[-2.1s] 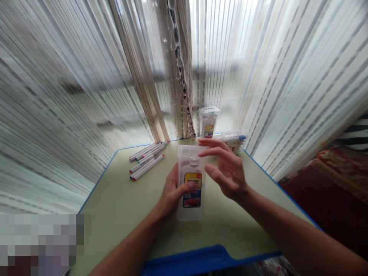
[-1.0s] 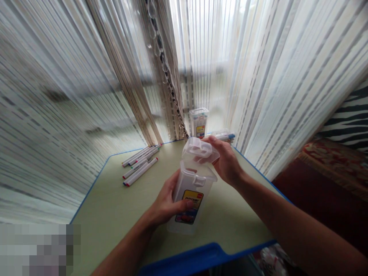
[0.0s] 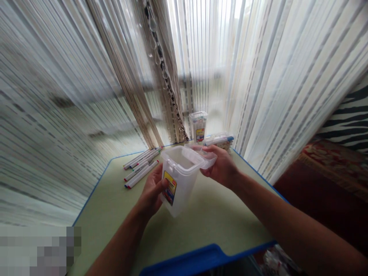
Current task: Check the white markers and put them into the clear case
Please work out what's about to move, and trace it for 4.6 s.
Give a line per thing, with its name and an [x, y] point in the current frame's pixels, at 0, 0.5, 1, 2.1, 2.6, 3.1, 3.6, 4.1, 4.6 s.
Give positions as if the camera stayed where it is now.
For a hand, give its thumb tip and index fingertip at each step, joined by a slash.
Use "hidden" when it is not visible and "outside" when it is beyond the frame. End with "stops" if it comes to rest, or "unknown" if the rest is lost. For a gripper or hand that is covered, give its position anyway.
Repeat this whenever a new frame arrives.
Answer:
clear plastic case with hinged lid: [179, 182] [180, 165] [167, 167] [185, 194] stops
left hand: [170, 180]/[176, 166] [169, 168]/[168, 164] [155, 161]/[157, 159] [185, 184]/[187, 177] [188, 187]/[187, 176] [158, 168]/[163, 177] [139, 148]/[146, 159] [135, 171]/[138, 169] [134, 171]/[137, 170]
right hand: [202, 149]/[192, 149] [204, 149]/[199, 148] [190, 160]/[187, 161] [207, 215]/[207, 204] [211, 216]/[210, 201] [197, 170]/[197, 172] [195, 157]/[195, 165] stops

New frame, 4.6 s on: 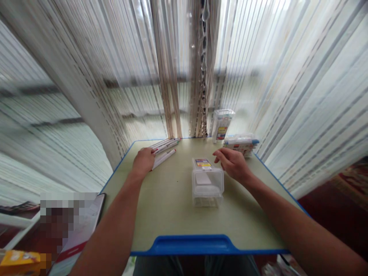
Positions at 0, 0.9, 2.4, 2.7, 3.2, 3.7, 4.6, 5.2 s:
white marker with red end: [159, 153] [205, 153] [203, 155] [205, 154] [204, 153] [204, 155] stops
left hand: [155, 154]/[156, 154] [196, 159]/[198, 154] [194, 159]/[194, 157] [191, 159]/[195, 156] [188, 160]/[195, 153] [198, 162]/[195, 158] [190, 158]/[197, 154] [199, 164]/[194, 161]
right hand: [215, 152]/[214, 159] [217, 158]/[217, 149] [219, 155]/[218, 153] [220, 153]/[219, 152] [221, 151]/[221, 152] [219, 155]/[219, 155] [223, 147]/[220, 151] [216, 158]/[216, 153]

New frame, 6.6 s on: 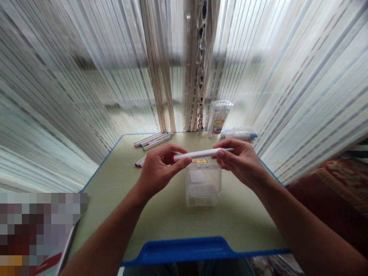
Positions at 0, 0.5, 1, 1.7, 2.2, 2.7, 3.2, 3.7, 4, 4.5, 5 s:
left hand: [193, 161]/[188, 156] [188, 156]/[190, 151] [181, 155]/[189, 150] [195, 162]/[187, 160] [190, 159]/[190, 154] [182, 158]/[190, 151] [182, 154]/[190, 150] [191, 158]/[187, 154] [192, 159]/[187, 156] [184, 153]/[189, 148] [181, 152]/[189, 149]
right hand: [215, 153]/[215, 151] [217, 148]/[216, 147] [221, 144]/[218, 145] [214, 157]/[212, 151] [216, 152]/[214, 148] [218, 149]/[217, 149] [218, 149]/[217, 147] [216, 154]/[213, 149] [215, 153]/[213, 150] [221, 145]/[216, 147] [222, 143]/[218, 149]

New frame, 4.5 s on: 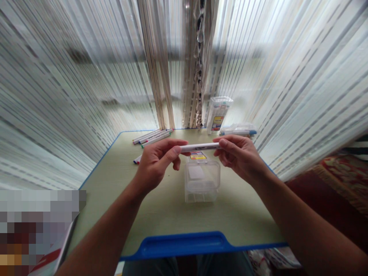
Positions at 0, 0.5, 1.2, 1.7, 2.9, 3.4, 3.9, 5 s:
white marker with red end: [201, 146] [201, 147] [201, 148] [201, 148] [201, 149] [198, 142] [214, 143] [200, 141]
left hand: [182, 149]/[188, 144] [179, 148]/[188, 145] [190, 154]/[188, 151] [189, 153]/[188, 149] [197, 162]/[198, 145] [190, 141]/[187, 134] [210, 152]/[209, 136] [191, 142]/[186, 125]
right hand: [219, 141]/[215, 143] [221, 138]/[217, 144] [215, 148]/[212, 145] [214, 149]/[212, 144] [210, 154]/[212, 144] [210, 154]/[211, 146] [210, 151]/[209, 145] [217, 151]/[214, 144]

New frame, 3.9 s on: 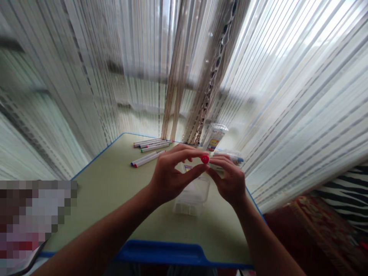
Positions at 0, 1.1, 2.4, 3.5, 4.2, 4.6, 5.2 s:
white marker with red end: [210, 162] [199, 157] [198, 159] [190, 165] [188, 161] [195, 173] [230, 236]
left hand: [207, 168]/[208, 156] [194, 157]/[192, 143] [185, 153]/[184, 152] [186, 159]/[189, 151] [177, 153]/[177, 159] [179, 162]/[178, 158] [172, 148]/[177, 157]
right hand: [205, 168]/[205, 163] [211, 169]/[210, 162] [211, 169]/[214, 160] [198, 176]/[197, 168] [194, 168]/[199, 164] [209, 189]/[206, 182] [253, 258]/[252, 251]

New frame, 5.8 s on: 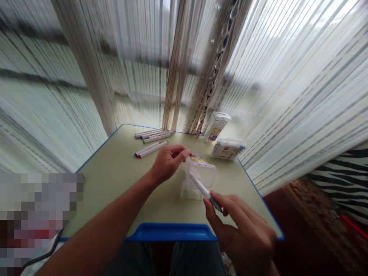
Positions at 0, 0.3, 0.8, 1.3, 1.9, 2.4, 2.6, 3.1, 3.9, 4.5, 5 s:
white marker with red end: [204, 190] [196, 184] [192, 180] [191, 178] [191, 173] stops
white marker with dark blue end: [149, 148] [149, 148] [149, 148] [149, 148] [149, 148] [149, 148] [149, 148] [162, 147] [235, 138] [226, 145] [227, 144]
left hand: [190, 151]/[192, 159] [192, 153]/[194, 160] [192, 153]/[196, 160] [191, 154]/[196, 160] [191, 152]/[194, 158] [149, 144]/[151, 141] [149, 146]/[150, 147] [148, 149]/[148, 149] [199, 150]/[199, 143] [193, 152]/[191, 146] [184, 146]/[188, 141]
right hand: [211, 200]/[209, 197] [196, 190]/[197, 189] [189, 184]/[192, 180] [188, 184]/[191, 176] [203, 190]/[205, 180] [217, 141]/[212, 146] [216, 148]/[212, 152] [216, 147]/[211, 153] [225, 149]/[214, 145] [216, 153]/[215, 147] [216, 151]/[214, 148]

